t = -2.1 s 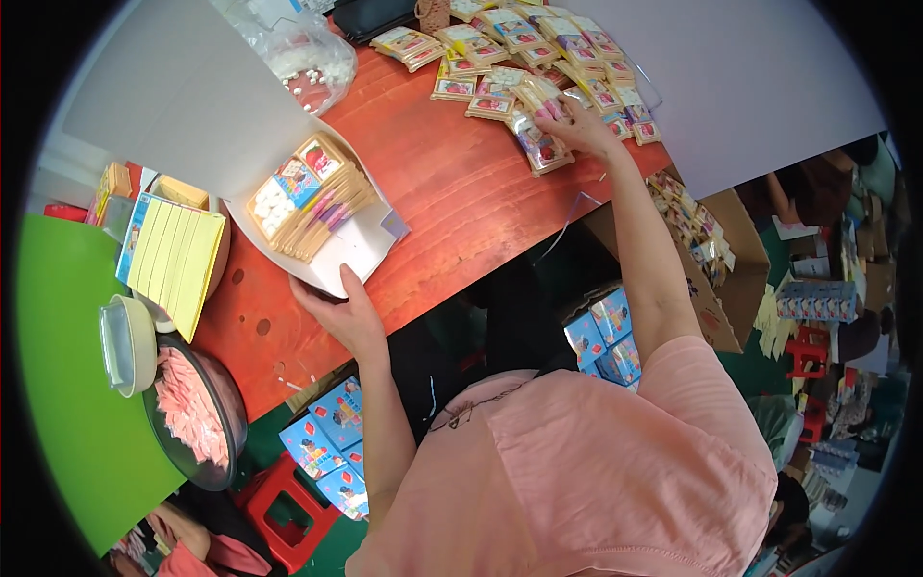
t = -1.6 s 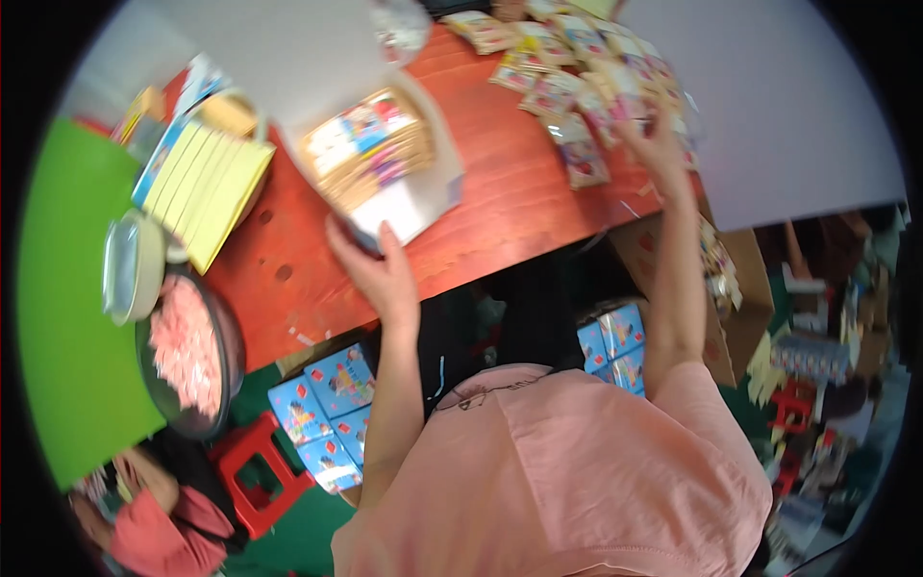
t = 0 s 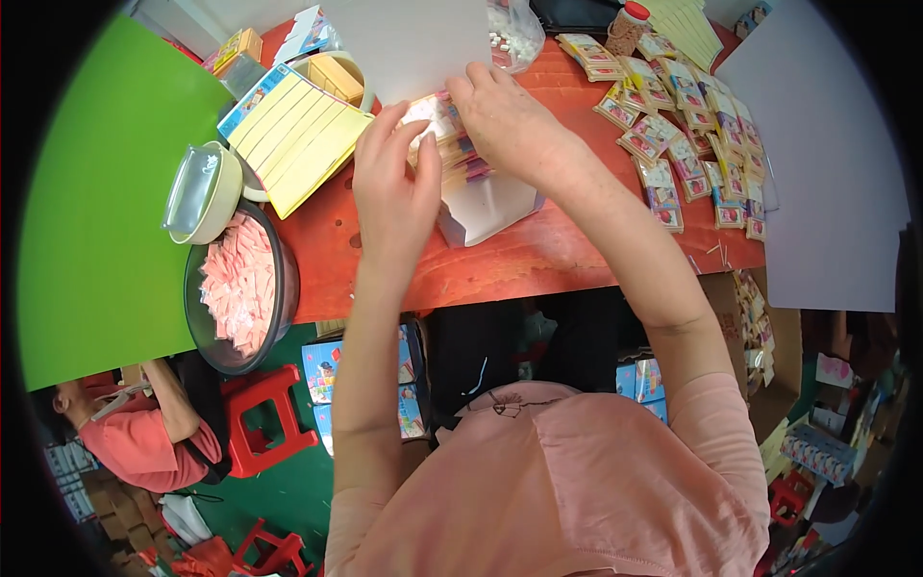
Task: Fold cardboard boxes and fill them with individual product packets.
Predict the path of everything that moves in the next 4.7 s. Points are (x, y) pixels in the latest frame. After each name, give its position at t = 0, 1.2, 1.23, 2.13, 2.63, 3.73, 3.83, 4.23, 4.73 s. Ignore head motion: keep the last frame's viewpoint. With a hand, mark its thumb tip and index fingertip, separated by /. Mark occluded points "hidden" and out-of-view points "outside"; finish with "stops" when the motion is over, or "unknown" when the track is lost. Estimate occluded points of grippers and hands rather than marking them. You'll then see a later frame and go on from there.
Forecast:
open cardboard display box: (469, 180) (476, 162) (465, 163) (461, 156) (454, 166) (470, 163) (471, 169) (477, 167) (481, 169)
bunch of pink-label packets: (434, 118) (473, 94) (475, 93) (471, 117) stops
bunch of purple-label packets: hidden hidden hidden (678, 166) (676, 204) (485, 212) (479, 216) (477, 198) (481, 198)
left hand: (428, 146)/(415, 120) (466, 128)/(459, 91) (462, 128)/(456, 82) (449, 219)/(391, 193) (436, 231)/(401, 206) (460, 235)/(424, 210) (461, 236)/(423, 211) (457, 237)/(425, 211) (521, 273)/(511, 262)
right hand: (471, 121)/(452, 88) (538, 164)/(546, 120) (541, 163)/(552, 119) (669, 194)/(688, 169) (667, 214)/(691, 201) (525, 199)/(493, 179) (505, 223)/(481, 191) (500, 213)/(475, 185) (509, 224)/(477, 189)

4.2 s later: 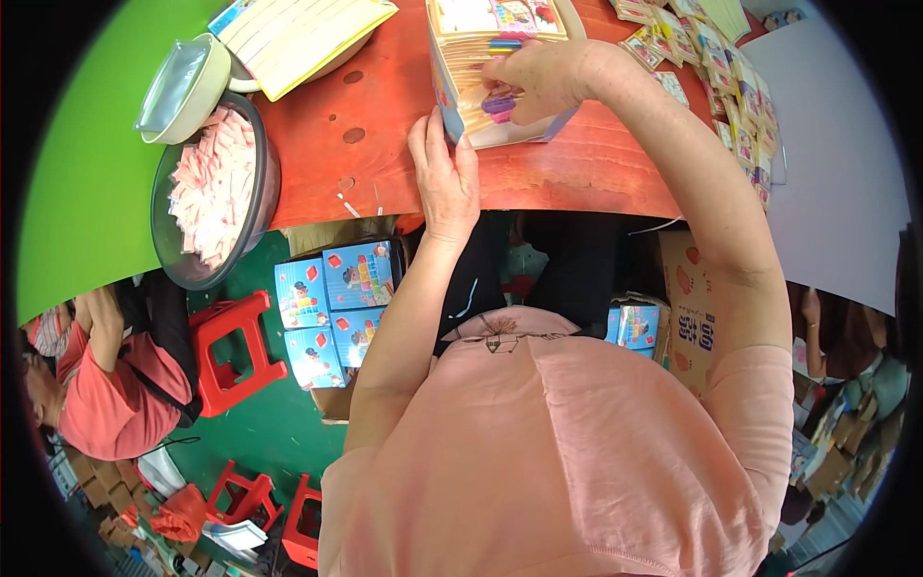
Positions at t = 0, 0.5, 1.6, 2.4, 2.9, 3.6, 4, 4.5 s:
bunch of purple-label packets: (496, 101) (498, 104) (484, 113) (468, 106) (482, 110) stops
bunch of yellow-label packets: hidden hidden hidden hidden hidden (646, 42) (594, 64) (657, 113)
left hand: (469, 138)/(436, 107) (535, 184)/(529, 168) (493, 35)/(509, 8) (482, 51)/(496, 12) (480, 48)/(505, 17) (468, 63)/(486, 21) (468, 57)/(483, 19) (467, 46)/(488, 15)
right hand: (521, 118)/(494, 89) (526, 134)/(492, 96) (517, 128)/(477, 105) (493, 130)/(487, 103) (491, 155)/(491, 132) (613, 36)/(657, 53) (584, 98)/(611, 74) (635, 132)/(671, 124)

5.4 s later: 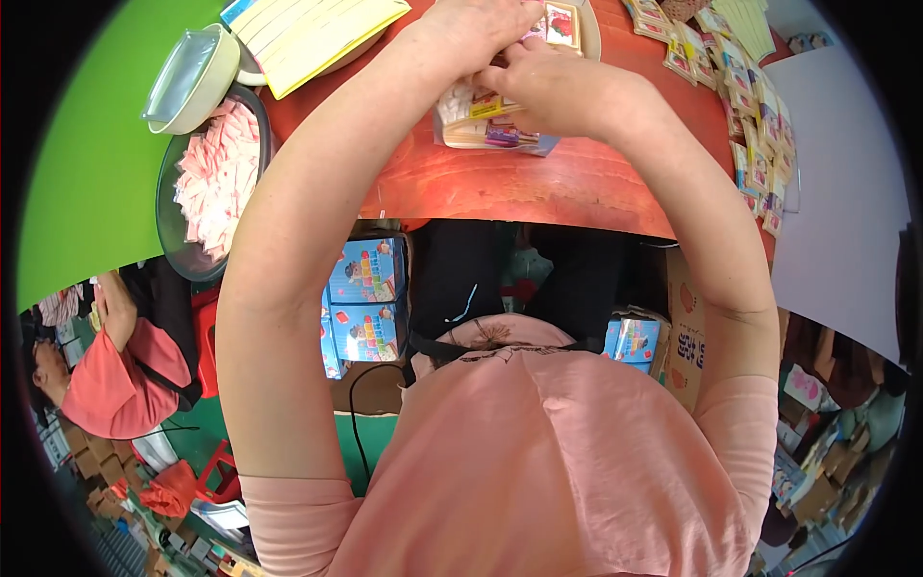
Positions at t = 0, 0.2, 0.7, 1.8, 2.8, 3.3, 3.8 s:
open cardboard display box: (512, 84) (510, 83) (516, 88) (520, 84) (518, 68) (504, 67) (512, 68)
bunch of yellow-label packets: (486, 101) (476, 100) (501, 97) (509, 95) (517, 98) (503, 103) (503, 103)
bunch of yellow- and blue-label packets: (645, 13) (645, 13) (645, 13) (645, 13) (645, 13) (634, 2) (635, 74)
left hand: (510, 31)/(523, 13) (508, 28)/(519, 14) (511, 24)/(517, 15) (513, 22)/(521, 13) (498, 61)/(515, 17) (493, 65)/(505, 22) (496, 57)/(512, 15)
right hand: (527, 113)/(488, 84) (518, 124)/(474, 87) (558, 130)/(557, 109) (555, 131)/(556, 116) (492, 139)/(482, 91) (634, 13)/(652, 12) (637, 95)/(657, 77)

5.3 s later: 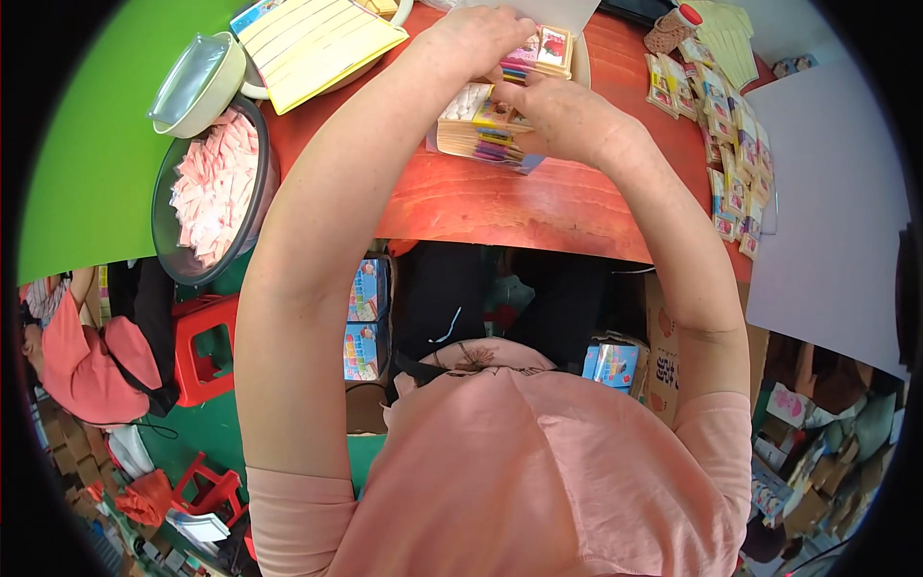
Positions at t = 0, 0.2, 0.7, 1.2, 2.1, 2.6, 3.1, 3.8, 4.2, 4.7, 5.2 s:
open cardboard display box: (505, 104) (494, 97) (508, 106) (512, 97) (505, 96) (489, 114) (496, 105) (502, 85) stops
bunch of yellow- and blue-label packets: (486, 110) (475, 105) (493, 103) (485, 105) (484, 91) (502, 88) (509, 88) (485, 93) (504, 103) (493, 112) (493, 112)
bunch of yellow-label packets: (668, 84) (668, 84) (668, 84) (668, 84) (668, 84) (668, 84) (668, 84) (668, 84) (668, 84) (659, 75) (647, 83)
left hand: (504, 46)/(518, 32) (483, 50)/(505, 25) (492, 61)/(518, 28) (501, 50)/(522, 25) (515, 33)/(521, 20) (475, 38)/(479, 17) (490, 200)/(487, 161) (508, 157)/(509, 129) (481, 52)/(512, 16) (486, 71)/(519, 22) (491, 64)/(528, 26)
right hand: (522, 134)/(499, 102) (510, 133)/(484, 97) (511, 128)/(495, 97) (505, 121)/(500, 114) (506, 132)/(506, 109) (501, 136)/(517, 109) (507, 132)/(521, 112) (496, 144)/(491, 121) (483, 166)/(483, 139) (652, 80)/(668, 82) (633, 102)/(660, 92)

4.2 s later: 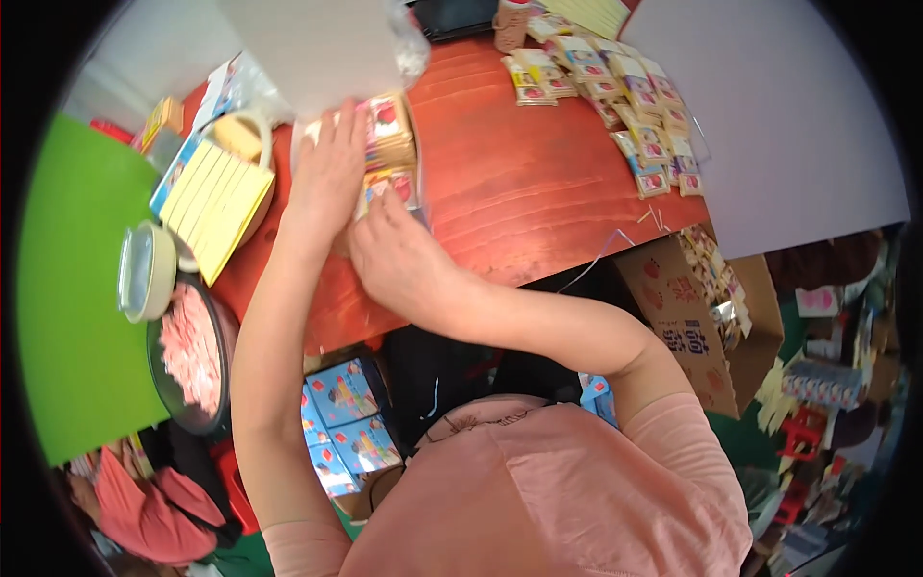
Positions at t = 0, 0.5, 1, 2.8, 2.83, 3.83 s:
bunch of yellow-label packets: (535, 76) (535, 73) (525, 88) (362, 186) stops
left hand: (347, 152)/(356, 106) (356, 169)/(362, 111) (356, 162)/(368, 111) (442, 230)/(418, 209) (441, 230)/(418, 209) (381, 209)/(370, 194)
right hand: (381, 259)/(373, 235) (531, 81)/(548, 75) (521, 114)/(543, 89) (390, 197)/(369, 166) (392, 200)/(371, 167) (397, 186)/(383, 170)

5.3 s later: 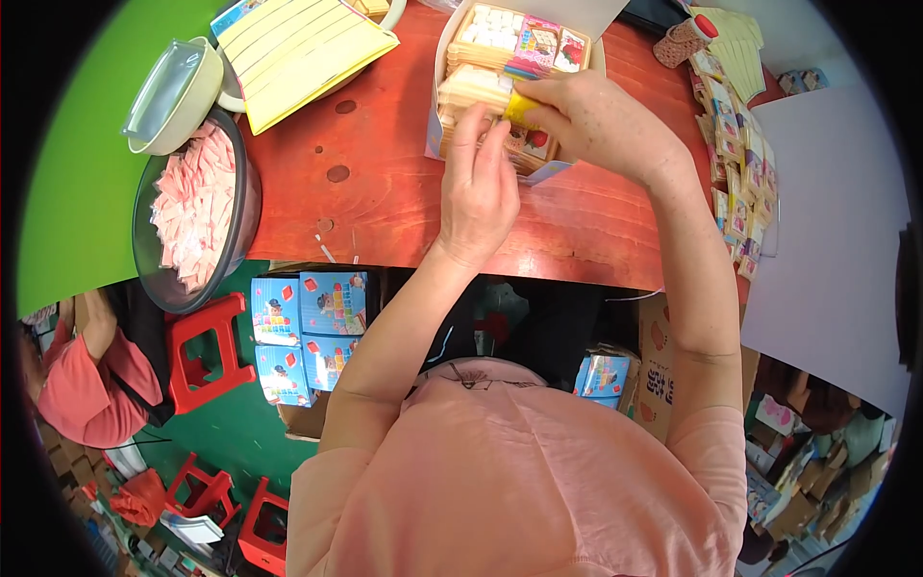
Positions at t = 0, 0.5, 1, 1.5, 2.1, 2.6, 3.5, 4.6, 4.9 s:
bunch of blue-label packets: hidden hidden (722, 221) (728, 211) (701, 176) (514, 87) (520, 96) (494, 89) (508, 87)
left hand: (503, 154)/(503, 118) (508, 151)/(508, 122) (499, 148)/(517, 120) (546, 250)/(576, 242) (424, 113)/(397, 71) (432, 106)/(418, 79) (513, 125)/(518, 84) (519, 140)/(520, 113) (450, 53)/(412, 15)
right hand: (534, 115)/(524, 97) (541, 143)/(525, 112) (721, 241)/(738, 242) (712, 227)/(740, 223) (708, 223)/(713, 189) (560, 129)/(544, 68) (548, 132)/(532, 66) (520, 79)/(496, 42) (558, 44)/(566, 8)

